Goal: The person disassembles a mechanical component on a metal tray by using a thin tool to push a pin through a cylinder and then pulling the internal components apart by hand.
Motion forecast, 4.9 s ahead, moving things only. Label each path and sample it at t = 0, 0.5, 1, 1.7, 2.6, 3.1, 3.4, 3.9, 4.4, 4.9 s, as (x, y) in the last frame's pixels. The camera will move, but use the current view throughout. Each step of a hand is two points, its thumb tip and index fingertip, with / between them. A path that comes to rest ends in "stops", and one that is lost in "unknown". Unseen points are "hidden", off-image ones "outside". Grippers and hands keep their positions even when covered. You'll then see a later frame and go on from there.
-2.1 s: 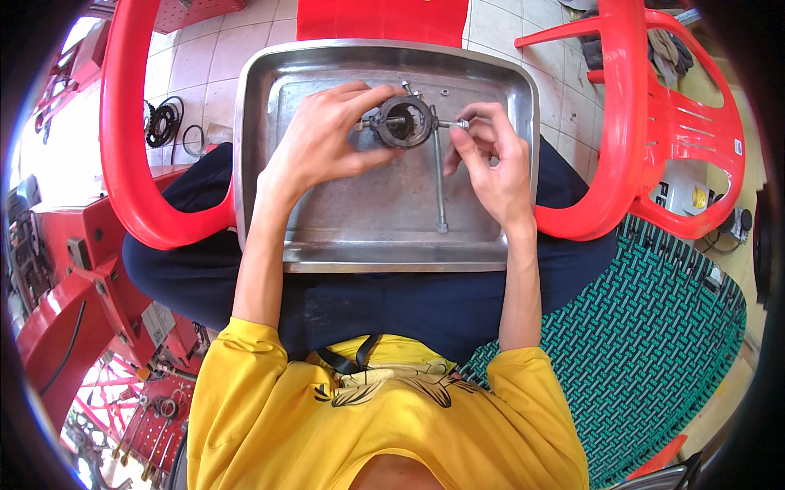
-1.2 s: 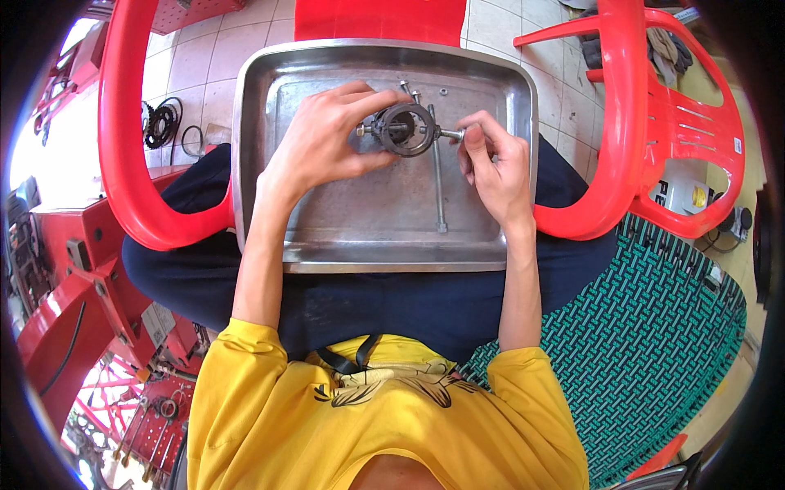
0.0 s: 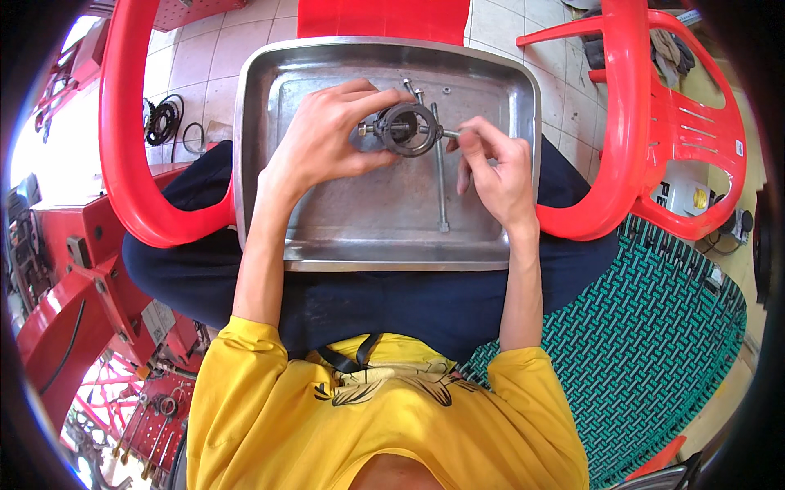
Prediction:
right hand: (447, 134)/(453, 139) (450, 131)/(456, 134) (447, 135)/(453, 129) (446, 137)/(455, 129) (442, 141)/(450, 126) (447, 138)/(454, 125) (445, 139)/(452, 124) (449, 136)/(453, 121) (446, 139)/(452, 128) (448, 137)/(453, 128)

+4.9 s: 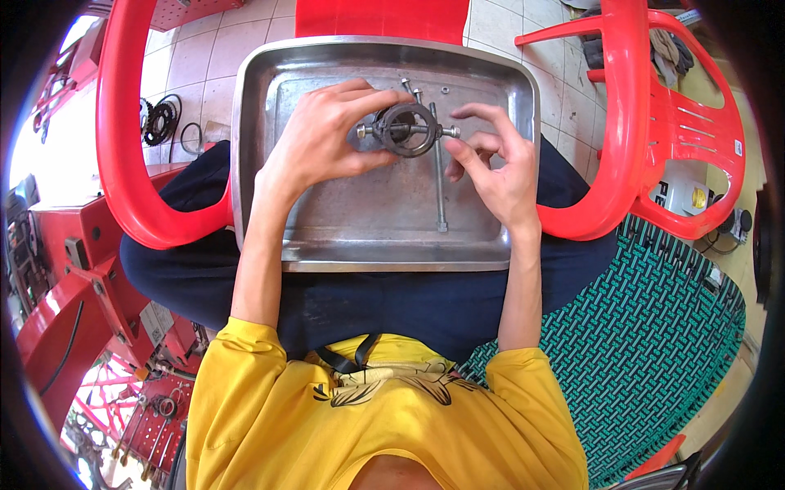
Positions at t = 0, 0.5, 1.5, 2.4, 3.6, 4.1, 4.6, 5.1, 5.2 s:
metal puller frame with ring and sprocket: (407, 130) (407, 130) (407, 131) (404, 130) (365, 81) (348, 75) (331, 66) (340, 72) (341, 73)
long threaded steel bolt: (439, 173) (439, 173) (439, 173) (439, 173) (439, 173) (451, 164) (439, 139) (452, 132) (455, 131)
short hex clamp bolt: (449, 131) (449, 131) (447, 131) (446, 134) (384, 32) (318, 12) (301, 5) (308, 9) (306, 11)
left hand: (377, 150)/(406, 99) (377, 152)/(405, 99) (376, 150)/(406, 100) (375, 152)/(404, 100) (386, 98)/(363, 56) (330, 66)/(331, 49) (297, 51)/(323, 46) (322, 61)/(335, 44) (322, 67)/(333, 43)
right hand: (447, 136)/(452, 127) (445, 137)/(452, 129) (443, 139)/(448, 133) (446, 132)/(457, 134) (446, 149)/(459, 124) (446, 150)/(454, 137) (434, 143)/(424, 138) (438, 140)/(437, 133) (439, 139)/(438, 133)

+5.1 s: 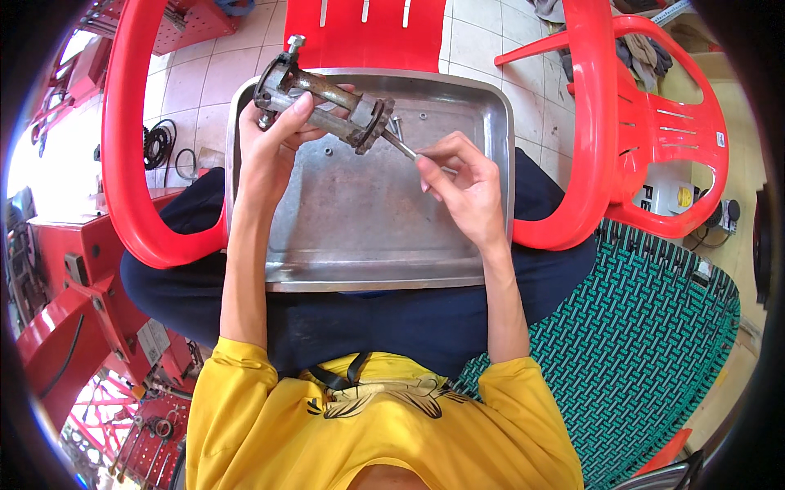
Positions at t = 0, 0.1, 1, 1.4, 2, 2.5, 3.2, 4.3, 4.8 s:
metal puller frame with ring and sprocket: (324, 104) (325, 105) (310, 110) (312, 110) (333, 124) (338, 132) (345, 140) hidden (351, 139)
long threaded steel bolt: (417, 158) (420, 157) (423, 158) (422, 160) (436, 161) (429, 158) (417, 161) (422, 168) (417, 158)
short hex clamp bolt: (294, 45) (292, 47) (272, 48) (272, 49) (289, 83) (331, 100) (374, 120) hidden (373, 116)
left hand: (307, 95)/(319, 78) (307, 101)/(317, 77) (268, 102)/(309, 75) (271, 106)/(308, 73) (321, 166)/(317, 82) (341, 180)/(333, 87) (362, 189)/(351, 107) unknown
right hand: (416, 165)/(415, 158) (417, 164)/(416, 157) (413, 168)/(411, 156) (414, 167)/(415, 152) (421, 161)/(428, 148) (426, 153)/(434, 148) (431, 153)/(434, 151) (428, 157)/(428, 154) (423, 152)/(427, 145)

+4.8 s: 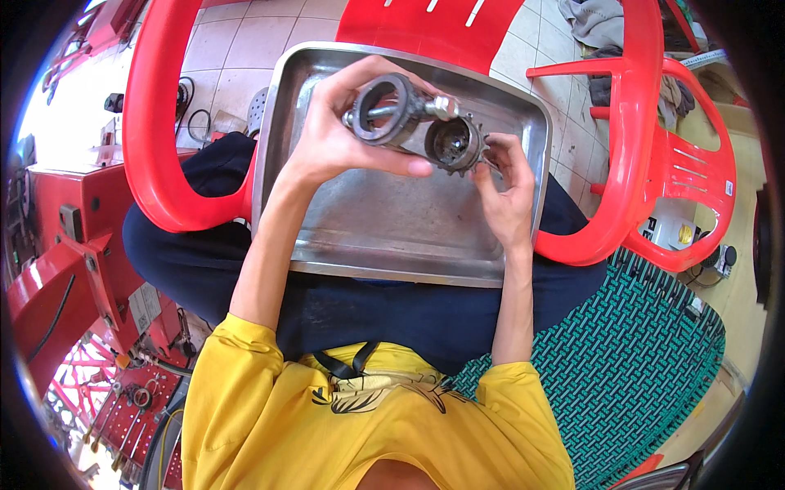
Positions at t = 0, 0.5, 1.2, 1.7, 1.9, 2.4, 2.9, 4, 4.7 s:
metal puller frame with ring and sprocket: (415, 125) (376, 73) (395, 96) (401, 107) (404, 106) (400, 100) (405, 100) stops
long threaded steel bolt: (489, 159) (497, 130) (509, 133) (510, 145) (511, 143) stops
short hex clamp bolt: (442, 107) (338, 12) (360, 49) (366, 57) (370, 58) (369, 49) (368, 45) (373, 54) (368, 53)
left hand: (421, 172)/(422, 94) (373, 85)/(369, 39) (383, 77)/(380, 74) (382, 65)/(393, 89) (382, 67)/(394, 92) (377, 56)/(391, 88) (373, 52)/(390, 89) (374, 57)/(390, 90) (377, 62)/(390, 89)
right hand: (470, 151)/(473, 145) (474, 117)/(479, 120) (482, 127)/(492, 122) (483, 137)/(494, 133) (486, 133)/(498, 129) (481, 132)/(494, 130) (486, 130)/(500, 130) (483, 128)/(494, 130) (487, 127)/(492, 131)

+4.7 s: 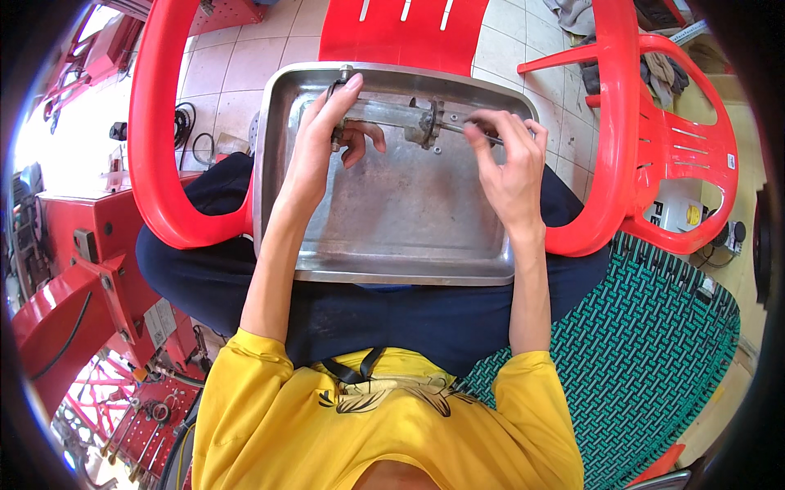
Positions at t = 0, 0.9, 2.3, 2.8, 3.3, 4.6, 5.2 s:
metal puller frame with ring and sprocket: (386, 115) (385, 115) (401, 123) (398, 126) (396, 127) (383, 128) (393, 127)
long threaded steel bolt: (489, 137) (487, 138) (492, 149) (490, 156) (492, 152) (487, 159) (507, 148)
short hex clamp bolt: (345, 70) (345, 71) (364, 70) (368, 75) (358, 76) (338, 98) (340, 102)
left hand: (352, 78)/(371, 101) (353, 78)/(365, 101) (375, 104)/(373, 97) (377, 113)/(371, 102) (368, 116)/(364, 97) (393, 170)/(386, 91) (402, 166)/(386, 99)
right hand: (468, 128)/(475, 130) (460, 130)/(473, 131) (461, 141)/(475, 136) (462, 144)/(470, 142) (468, 138)/(475, 144) (453, 152)/(461, 146) (472, 140)/(482, 141)

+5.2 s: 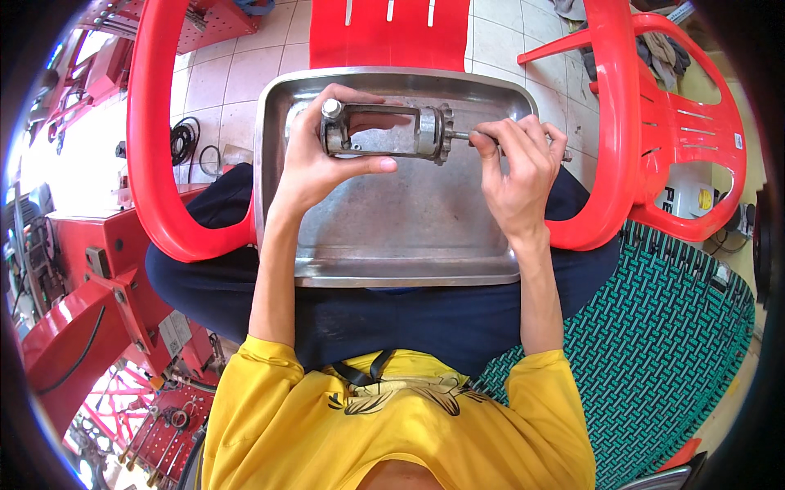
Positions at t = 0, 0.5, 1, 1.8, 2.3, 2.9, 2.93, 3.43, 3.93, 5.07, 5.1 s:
short hex clamp bolt: (331, 109) (341, 110) (337, 136) (336, 135) (336, 136) (339, 139) (338, 138) (337, 139) (334, 132) stops
left hand: (398, 169)/(377, 102) (407, 169)/(387, 100) (407, 174)/(380, 110) stops

